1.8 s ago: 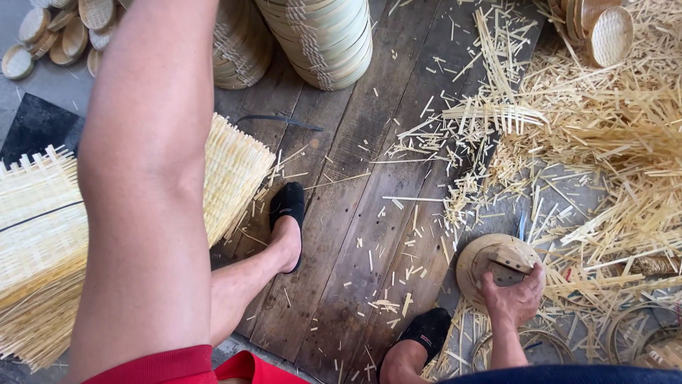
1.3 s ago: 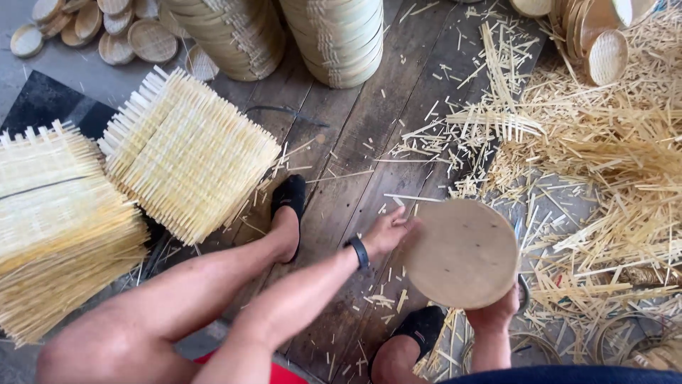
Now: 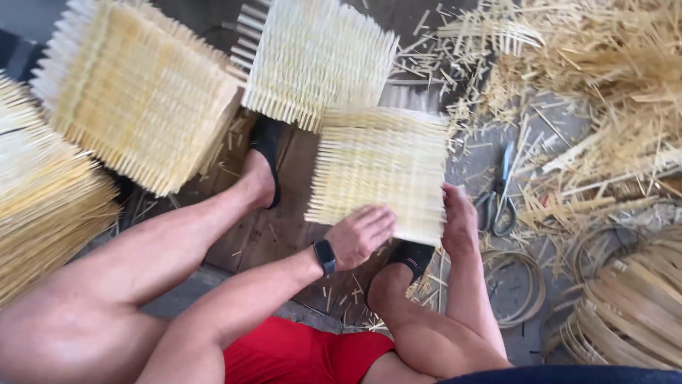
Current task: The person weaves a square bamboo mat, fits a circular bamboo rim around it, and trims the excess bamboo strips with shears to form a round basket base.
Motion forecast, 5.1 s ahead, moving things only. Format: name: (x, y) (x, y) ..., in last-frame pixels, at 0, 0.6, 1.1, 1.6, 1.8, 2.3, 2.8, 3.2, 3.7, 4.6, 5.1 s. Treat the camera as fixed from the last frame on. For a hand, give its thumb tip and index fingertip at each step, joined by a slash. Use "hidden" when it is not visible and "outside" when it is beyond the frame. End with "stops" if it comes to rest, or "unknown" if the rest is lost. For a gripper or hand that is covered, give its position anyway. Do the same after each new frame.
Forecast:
woven bamboo mat (basket base): (380, 171) (405, 171) (403, 174) (413, 165) (418, 160) (404, 178) stops
bamboo rim hoop: hidden hidden hidden (522, 307) (529, 302) (577, 245) (476, 342) (466, 338) (458, 223) (393, 187) (397, 183)
left hand: (376, 236)/(396, 222) (352, 165)/(346, 162) (375, 205)/(400, 169) (393, 222)/(427, 189) (404, 217)/(432, 178) (508, 266)/(522, 251) (466, 223)/(475, 247) (453, 178)/(432, 227) (419, 128)/(419, 153) (350, 168)/(349, 165) (353, 170)/(352, 165)
right hand: (453, 188)/(437, 184) (436, 200)/(441, 196) (431, 199)/(440, 195) (486, 290)/(506, 293) (493, 303)/(497, 302) (514, 295)/(521, 284) (475, 260)/(489, 256) (454, 243)/(455, 242) (572, 210)/(542, 229) (439, 204)/(447, 197) (444, 199)/(451, 193)

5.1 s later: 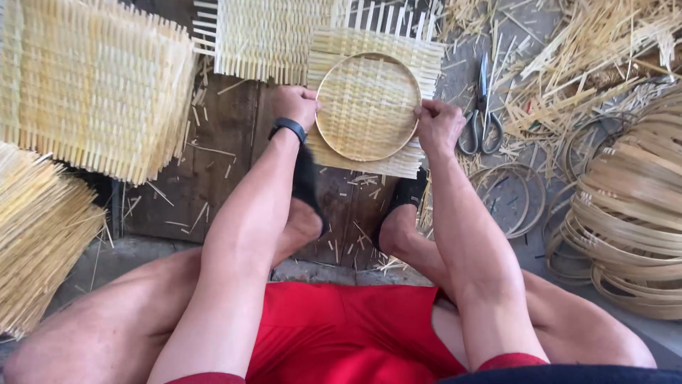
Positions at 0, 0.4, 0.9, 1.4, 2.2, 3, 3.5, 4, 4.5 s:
round wooden mold with handle: hidden hidden (364, 166) hidden hidden (363, 114) (384, 102) (382, 103) (387, 99)
woven bamboo mat (basket base): (371, 102) (371, 102) (371, 102) (397, 65) (370, 116) (376, 109) (391, 103) stops
bamboo rim hoop: (368, 107) (366, 107) (367, 105) (388, 71) (375, 106) (368, 113) (391, 93) (388, 95) (395, 91)
large metal shears: (482, 109) (482, 109) (482, 109) (482, 109) (482, 109) (464, 119) (460, 155) (437, 140) (446, 131)
left hand: (318, 106)/(315, 101) (318, 102)/(314, 98) (320, 85)/(312, 86) (386, 24)/(387, 14) (374, 53)/(361, 63) (363, 135)/(349, 91) (395, 135)/(416, 87) (410, 119)/(402, 62) (406, 123)/(418, 80)
right hand: (418, 112)/(424, 104) (418, 106)/(425, 101) (420, 94)/(424, 96) (339, 123)/(349, 77) (410, 48)/(407, 55) (453, 159)/(474, 143) (443, 178)/(455, 185) (442, 152)/(458, 149) (453, 135)/(469, 133)

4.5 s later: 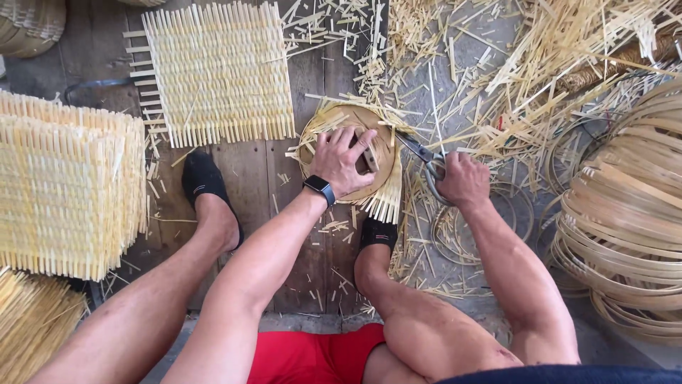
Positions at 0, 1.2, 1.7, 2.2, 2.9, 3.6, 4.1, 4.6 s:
large metal shears: (426, 160) (440, 160) (426, 159) (430, 166) (414, 151) (409, 148) (412, 147) (416, 140)
left hand: (371, 175)/(373, 131) (367, 178)/(342, 117) (358, 188)/(357, 121) (355, 188)/(360, 121) (353, 194)/(371, 134) (348, 170)/(359, 117) (339, 184)/(365, 128) (357, 183)/(375, 142)
right hand: (431, 168)/(451, 161) (440, 173)/(468, 158) (434, 168)/(450, 160) (429, 175)/(457, 157) (427, 171)/(443, 144) (419, 150)/(447, 129) (422, 149)/(439, 140) (429, 145)/(447, 138)

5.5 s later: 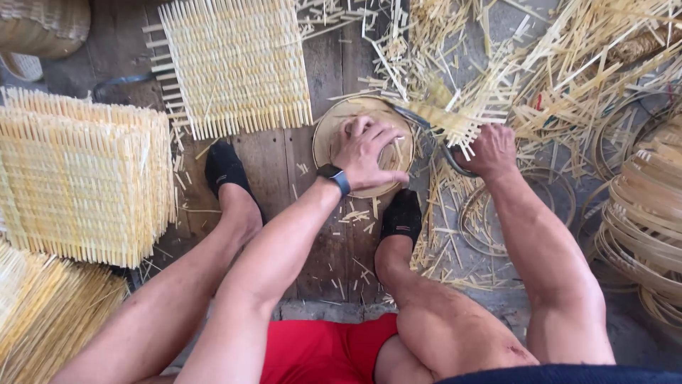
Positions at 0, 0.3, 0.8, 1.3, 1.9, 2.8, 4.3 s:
round wooden mold with handle: (363, 145) (364, 152) (365, 152) (374, 162) (369, 155) (367, 148) (489, 133)
woven bamboo mat (basket base): (363, 145) (364, 152) (365, 152) (374, 162) (369, 155) (367, 148) (366, 121)
bamboo rim hoop: (363, 145) (364, 152) (365, 152) (374, 162) (369, 155) (367, 148) (366, 121)
large metal shears: (437, 132) (440, 134) (544, 75) (482, 103) stops
woven bamboo offcut: (464, 112) (446, 114) (593, 48) (637, 21) stops
left hand: (402, 182)/(403, 135) (388, 167)/(402, 161) (397, 164)/(408, 142) (391, 115)/(382, 112) (327, 140)/(321, 133) (345, 184)/(340, 169) (333, 88)/(324, 83)
right hand: (452, 154)/(465, 132) (457, 138)/(454, 130) (513, 112)/(537, 123) (414, 153)/(417, 154) (411, 165)/(411, 167) (396, 184)/(395, 186) (471, 153)/(541, 128)

